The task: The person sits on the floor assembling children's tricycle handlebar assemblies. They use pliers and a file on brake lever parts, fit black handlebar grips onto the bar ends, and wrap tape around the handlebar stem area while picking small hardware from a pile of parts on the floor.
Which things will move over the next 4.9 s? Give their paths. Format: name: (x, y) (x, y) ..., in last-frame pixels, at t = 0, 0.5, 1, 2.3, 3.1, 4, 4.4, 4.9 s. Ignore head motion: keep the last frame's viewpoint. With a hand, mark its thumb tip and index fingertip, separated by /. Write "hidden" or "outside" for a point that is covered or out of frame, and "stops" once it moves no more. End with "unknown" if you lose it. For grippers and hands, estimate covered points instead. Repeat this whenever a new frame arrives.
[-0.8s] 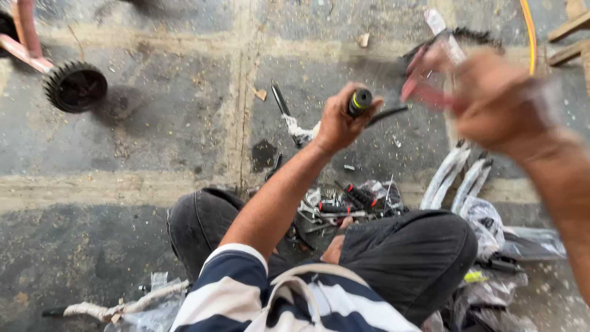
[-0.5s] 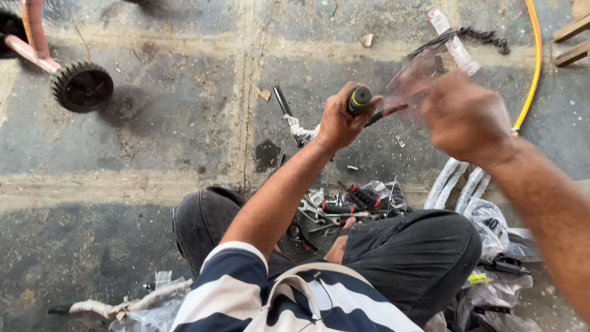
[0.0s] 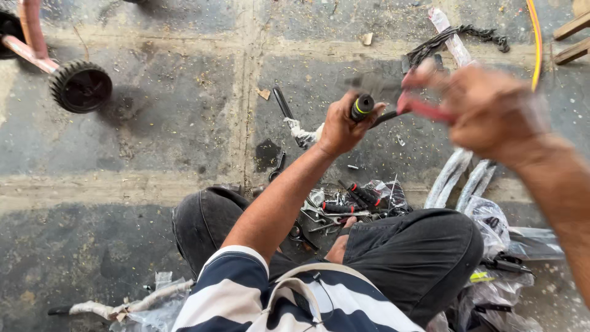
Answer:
handlebar with black grips and brake lever: (359, 110) (355, 110) (355, 112) (351, 118) (295, 141) (281, 165) (285, 159) (285, 167)
red-handled pliers: (415, 96) (523, 59) (455, 88) (436, 94) (319, 228) (308, 229) stops
left hand: (382, 110)/(367, 103) (377, 110)/(363, 103) (377, 114)/(366, 106) (371, 118)/(361, 112) (311, 131)/(299, 123) (276, 128)/(277, 137) (264, 119)/(278, 131) (284, 144)/(287, 124)
right hand: (442, 98)/(436, 74) (468, 86)/(469, 62) (431, 100)/(434, 94) (414, 117)/(416, 105) (342, 239)/(334, 222) (280, 191)/(298, 178) (284, 184)/(303, 175) (288, 196)/(293, 191)

